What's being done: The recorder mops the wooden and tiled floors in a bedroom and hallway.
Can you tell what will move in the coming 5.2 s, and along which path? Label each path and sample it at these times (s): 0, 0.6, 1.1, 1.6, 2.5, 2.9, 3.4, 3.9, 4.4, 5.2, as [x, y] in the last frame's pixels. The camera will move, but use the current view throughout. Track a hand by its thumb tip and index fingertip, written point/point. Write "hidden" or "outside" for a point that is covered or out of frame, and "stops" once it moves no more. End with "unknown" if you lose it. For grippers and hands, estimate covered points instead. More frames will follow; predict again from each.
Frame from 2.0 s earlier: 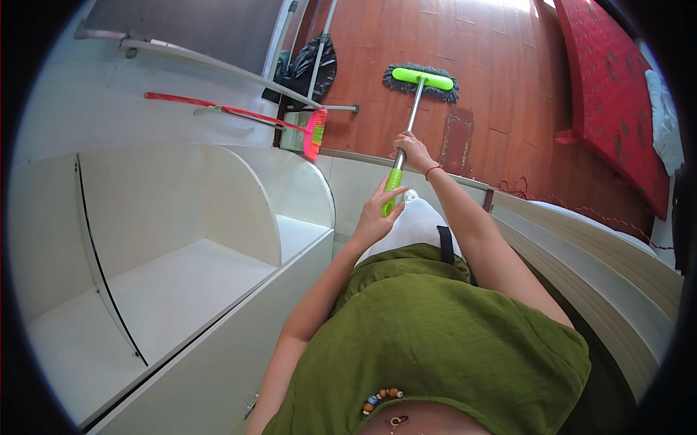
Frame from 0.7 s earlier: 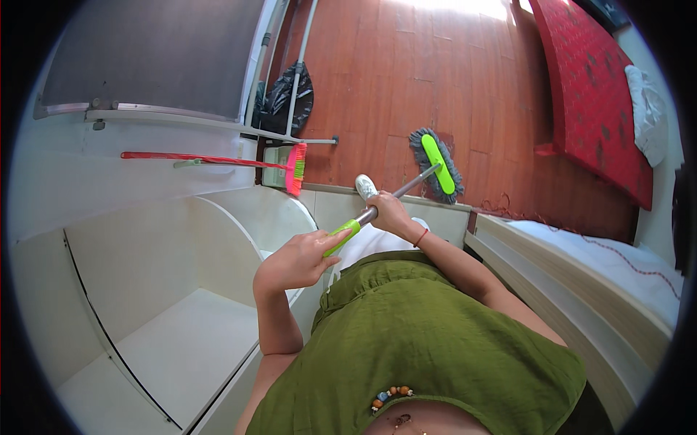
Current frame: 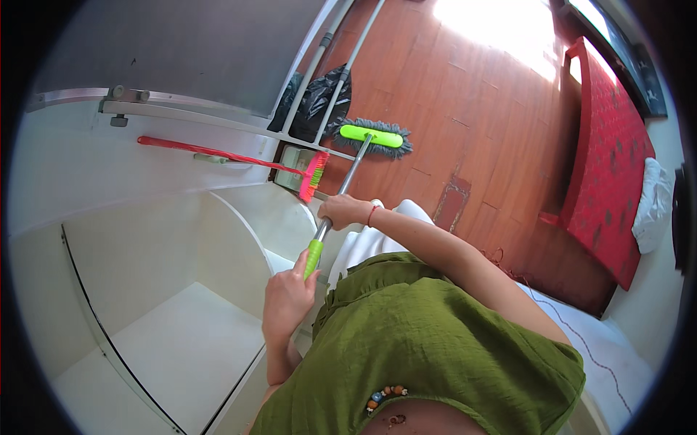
green flat mop with metal handle: [347, 181] [404, 96] [437, 115] [479, 105] [393, 95] [383, 52] [385, 4] outside outside outside
left hand: [315, 274]/[306, 252] [397, 183]/[384, 154] [379, 175]/[380, 137] [421, 135]/[425, 125] [398, 186]/[378, 182] [389, 118]/[370, 112] [387, 39]/[373, 34] outside outside outside
right hand: [334, 225]/[332, 222] [396, 138]/[391, 134] [401, 158]/[399, 155] [450, 133]/[448, 132] [381, 152]/[374, 149] [372, 96]/[369, 97] [377, 37]/[376, 39] [401, 4]/[396, 1] outside outside

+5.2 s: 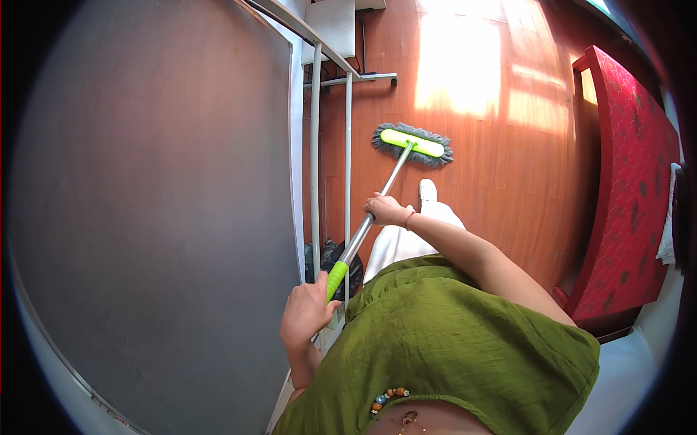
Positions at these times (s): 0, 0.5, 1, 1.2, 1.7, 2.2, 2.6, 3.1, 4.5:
green flat mop with metal handle: [387, 188] [458, 175] [413, 263] [414, 277] [515, 256] [529, 290] [526, 318] [551, 310] [461, 201]
left hand: [337, 300]/[323, 284] [408, 263]/[409, 235] [335, 338]/[336, 317] [336, 350]/[334, 329] [453, 329]/[456, 304] [476, 348]/[489, 321] [499, 341]/[509, 322] [516, 334]/[522, 318] [450, 291]/[434, 274]
right hand: [373, 217]/[373, 214] [438, 211]/[440, 197] [379, 276]/[382, 272] [375, 289]/[380, 284] [472, 273]/[476, 264] [482, 297]/[485, 289] [482, 309]/[483, 305] [520, 303]/[522, 303] [440, 250]/[438, 246]

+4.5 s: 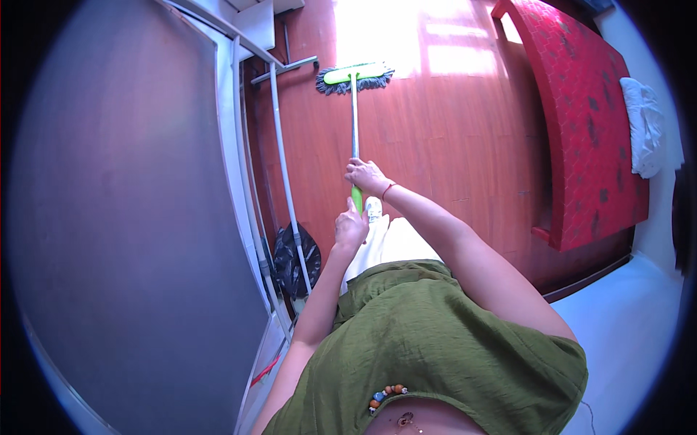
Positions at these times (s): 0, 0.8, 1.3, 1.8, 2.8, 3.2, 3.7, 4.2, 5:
green flat mop with metal handle: [355, 130] [482, 183] [549, 168] [552, 132] [543, 58] [523, 42] [553, 99] [525, 11] outside
left hand: [366, 213]/[348, 202] [423, 208]/[428, 190] [518, 184]/[520, 169] [535, 123]/[533, 110] [522, 48]/[522, 40] outside [537, 74]/[537, 69] outside outside
right hand: [355, 183]/[352, 180] [449, 194]/[448, 192] [521, 176]/[527, 177] [527, 132]/[523, 137] [523, 66]/[522, 70] [497, 57]/[495, 56] [533, 110]/[532, 111] [504, 23]/[503, 26] [480, 6]/[487, 14]

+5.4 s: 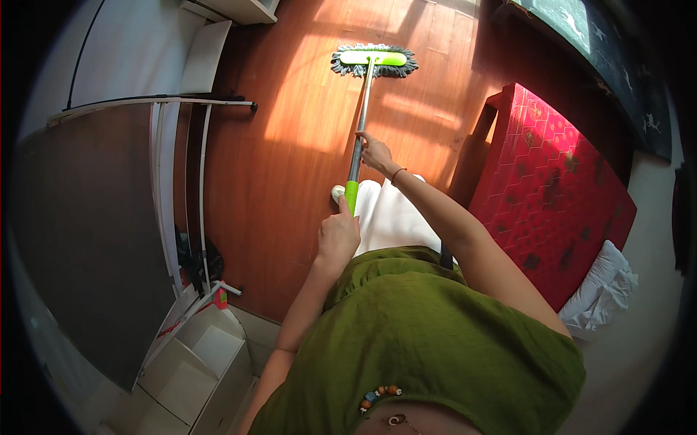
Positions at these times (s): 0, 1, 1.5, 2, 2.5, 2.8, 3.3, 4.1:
green flat mop with metal handle: [363, 120] [253, 206] [247, 130] [239, 64] [261, 30] outside outside outside
left hand: [354, 219]/[339, 201] [248, 294]/[237, 289] [269, 200]/[252, 177] [255, 119]/[259, 101] [240, 94]/[253, 81] [247, 34]/[256, 16] outside outside
right hand: [359, 144]/[357, 139] [276, 220]/[272, 217] [264, 177]/[265, 167] [255, 105]/[255, 100] [253, 89]/[260, 83] [265, 41]/[267, 37] outside outside

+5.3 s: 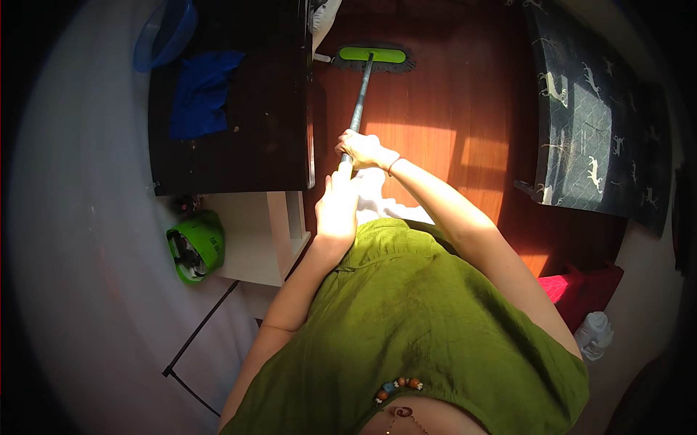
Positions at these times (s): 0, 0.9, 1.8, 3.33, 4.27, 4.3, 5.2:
green flat mop with metal handle: [358, 111] [372, 21] [535, 22] outside [589, 90] [590, 88] [549, 150]
left hand: [351, 189]/[354, 174] [351, 71]/[356, 65] [563, 30]/[554, 26] unknown
right hand: [348, 161]/[342, 154] [352, 66]/[351, 60] [496, 38]/[505, 44] outside [559, 68]/[561, 73] [561, 61]/[563, 66] [540, 125]/[538, 127]

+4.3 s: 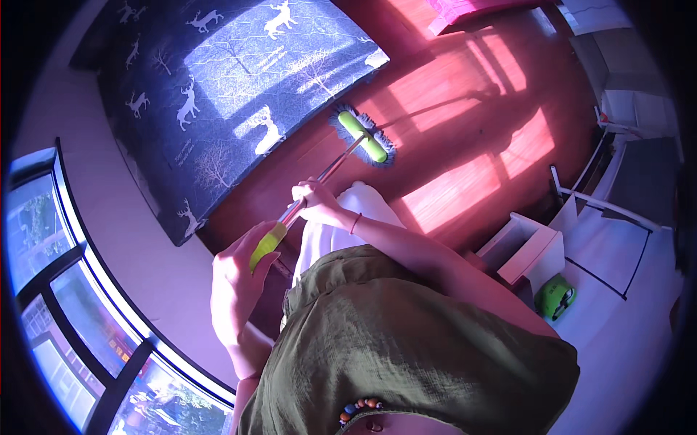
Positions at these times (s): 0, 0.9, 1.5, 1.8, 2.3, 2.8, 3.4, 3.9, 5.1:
green flat mop with metal handle: [326, 175] [453, 179] [403, 158] [340, 120] [372, 233] [369, 304] [361, 307] [410, 306] [381, 291]
left hand: [280, 253]/[278, 225] [423, 194]/[436, 187] [346, 121]/[374, 137] [319, 38]/[349, 32] [349, 218]/[370, 216] [333, 302]/[346, 296] [367, 311]/[387, 308] [459, 319]/[457, 311] [354, 265]/[340, 253]
right hand: [301, 200]/[309, 197] [400, 171]/[406, 174] [346, 137]/[355, 140] [295, 97]/[310, 104] [336, 199]/[338, 202] [345, 272]/[347, 274] [344, 259]/[340, 266] [397, 281]/[397, 280] [357, 273]/[357, 273]

